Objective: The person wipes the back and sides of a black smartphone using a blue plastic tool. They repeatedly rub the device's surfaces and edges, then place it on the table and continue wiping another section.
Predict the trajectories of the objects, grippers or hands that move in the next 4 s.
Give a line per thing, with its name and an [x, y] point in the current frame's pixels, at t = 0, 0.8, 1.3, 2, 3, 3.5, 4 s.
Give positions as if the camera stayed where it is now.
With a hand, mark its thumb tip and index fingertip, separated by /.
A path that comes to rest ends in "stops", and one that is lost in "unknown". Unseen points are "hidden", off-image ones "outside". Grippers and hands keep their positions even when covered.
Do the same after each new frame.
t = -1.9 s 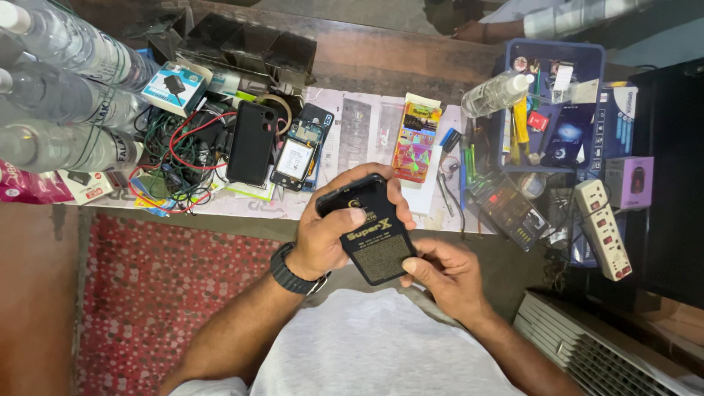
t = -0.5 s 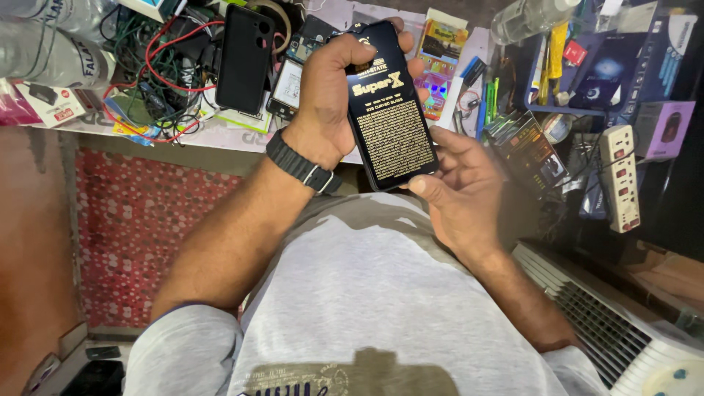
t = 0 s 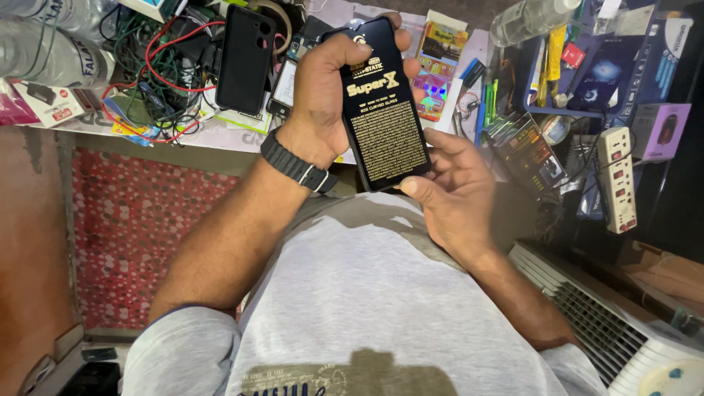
black smartphone with gold-printed screen protector: [382, 105] [374, 107] [372, 100] [383, 88] [383, 111] [390, 114] [392, 121]
left hand: [365, 46]/[396, 21] [359, 56]/[401, 23] [350, 46]/[384, 5] [358, 37]/outside [368, 63]/[405, 17] [385, 81]/[430, 30] [390, 84]/[438, 32]
right hand: [406, 182]/[424, 133] [393, 191]/[404, 152] [394, 185]/[427, 138] [383, 181]/[444, 126] [406, 177]/[393, 159] [402, 186]/[391, 172] [401, 189]/[391, 173]

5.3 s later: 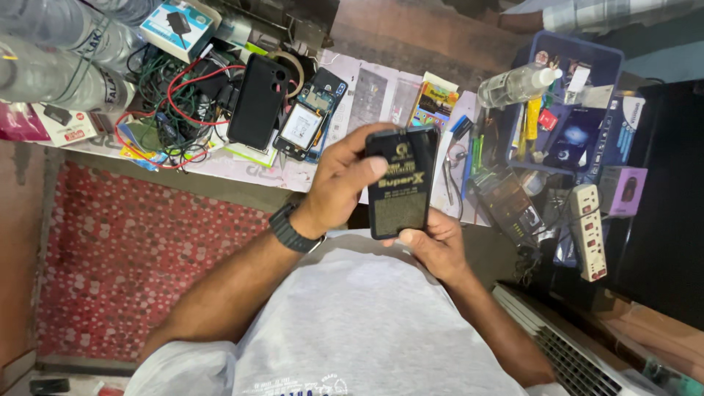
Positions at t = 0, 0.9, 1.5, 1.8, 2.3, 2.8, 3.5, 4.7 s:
black smartphone with gold-printed screen protector: [400, 185] [392, 177] [390, 175] [395, 196] [401, 197] [387, 203] [384, 203] [382, 200]
left hand: [382, 163]/[398, 133] [369, 144]/[394, 128] [369, 145]/[398, 117] [405, 183]/[431, 136] [402, 202]/[431, 156] [392, 197]/[425, 155] [389, 196]/[424, 151] [383, 196]/[417, 143]
right hand: [404, 234]/[391, 220] [401, 237]/[387, 224] [401, 237]/[387, 227] [404, 241]/[388, 236] [401, 230]/[386, 219] [406, 233]/[389, 228] [394, 241]/[381, 239] [388, 245]/[383, 227]

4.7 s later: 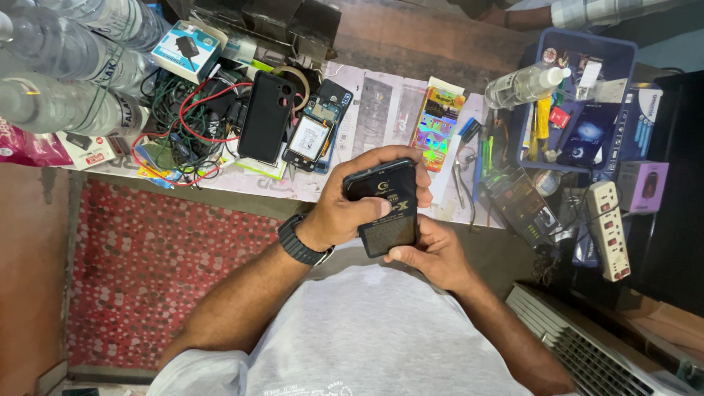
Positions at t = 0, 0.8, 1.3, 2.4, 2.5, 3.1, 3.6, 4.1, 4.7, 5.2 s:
black smartphone with gold-printed screen protector: [385, 209] [386, 209] [388, 208] [369, 171] [370, 172] [371, 172] [368, 169] [381, 185] [411, 211] [408, 215]
left hand: [384, 207]/[415, 153] [384, 207]/[416, 153] [386, 208]/[417, 152] [360, 152]/[377, 107] [360, 152]/[377, 107] [363, 154]/[383, 107] [361, 152]/[376, 109] [380, 182]/[401, 124] [403, 225]/[436, 176] [388, 222]/[378, 214]
right hand: [394, 252]/[389, 234] [394, 253]/[391, 235] [396, 251]/[394, 233] [395, 235]/[383, 196] [394, 234]/[381, 195] [400, 230]/[387, 195] [387, 233]/[387, 192] [391, 236]/[385, 221] [400, 247]/[393, 227] [398, 246]/[394, 232]

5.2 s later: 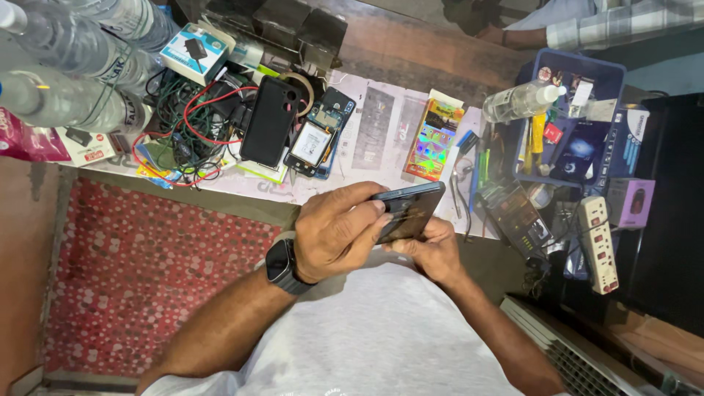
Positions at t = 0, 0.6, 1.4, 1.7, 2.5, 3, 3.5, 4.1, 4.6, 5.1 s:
black smartphone with gold-printed screen protector: [405, 212] [392, 212] [384, 215] [390, 220] [415, 224] [417, 227] [363, 206] [363, 143] [364, 137] [356, 143]
colorful holographic package: [433, 136] [433, 136] [433, 136] [433, 136] [433, 136] [433, 136] [433, 136] [439, 127] [440, 149] [446, 161]
left hand: [386, 217]/[377, 207] [378, 211]/[369, 202] [390, 228]/[384, 166] [389, 219]/[414, 185] [411, 232]/[427, 200] [406, 236]/[428, 201] [362, 213]/[356, 176] [371, 138]/[363, 128] [385, 154]/[378, 126] [423, 175]/[411, 157]
right hand: [394, 245]/[390, 231] [390, 245]/[387, 232] [390, 249]/[387, 237] [390, 254]/[389, 247] [394, 246]/[392, 233] [396, 240]/[394, 229] [373, 244]/[367, 229] [397, 158]/[442, 140] [406, 185]/[442, 169] [415, 200]/[458, 186]

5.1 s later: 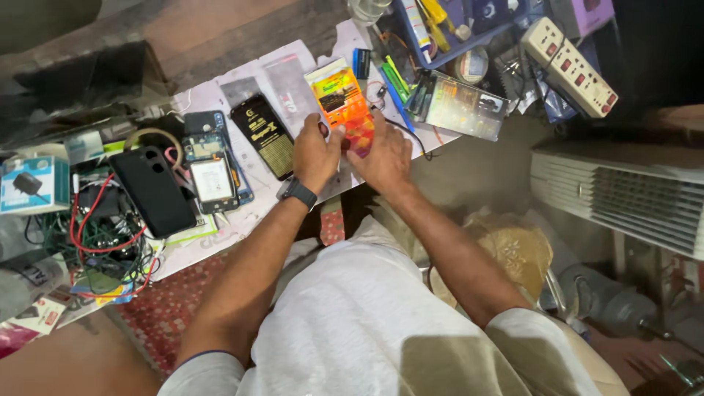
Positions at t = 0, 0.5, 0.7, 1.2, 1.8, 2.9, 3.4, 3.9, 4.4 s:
colorful holographic package: [343, 107] [353, 110] [352, 113] [360, 105] [383, 96] [371, 106] [417, 102] [350, 116] [349, 117]
left hand: [340, 128]/[320, 118] [368, 115]/[332, 112] [368, 116]/[332, 111] [384, 129]/[331, 108] [392, 119]/[354, 71] [378, 131]/[350, 92] [346, 144]/[317, 123] [354, 140]/[335, 142] [361, 134]/[318, 121]
right hand: [352, 154]/[380, 113] [379, 138]/[396, 118] [372, 140]/[386, 115] [379, 128]/[387, 115] [399, 128]/[407, 104] [382, 134]/[383, 108] [450, 88]/[450, 76] [354, 112]/[360, 89] [349, 109]/[338, 85]

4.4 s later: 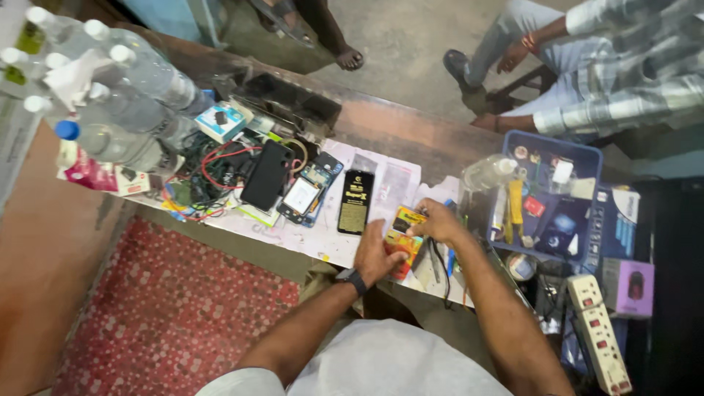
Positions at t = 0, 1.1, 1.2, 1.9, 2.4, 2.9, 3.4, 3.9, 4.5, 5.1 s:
black smartphone with gold-printed screen protector: [355, 201] [355, 201] [355, 201] [325, 193] [324, 184] [320, 192] stops
colorful holographic package: [404, 239] [493, 297] [487, 290] [470, 270] stops
left hand: [405, 253]/[385, 221] [473, 327]/[467, 316] [454, 318]/[449, 306] [327, 221]/[309, 203] [330, 225]/[320, 203] [263, 313]/[263, 312] [220, 386]/[224, 395] outside [215, 371]/[216, 369] [347, 278]/[346, 257]
right hand: [408, 234]/[413, 215] [517, 311]/[526, 295] [516, 309]/[532, 292] [334, 210]/[346, 204] [341, 205]/[345, 208] [349, 232]/[354, 230] [332, 232]/[336, 226] [371, 242]/[375, 241] [385, 266]/[389, 263] [386, 272]/[389, 266]

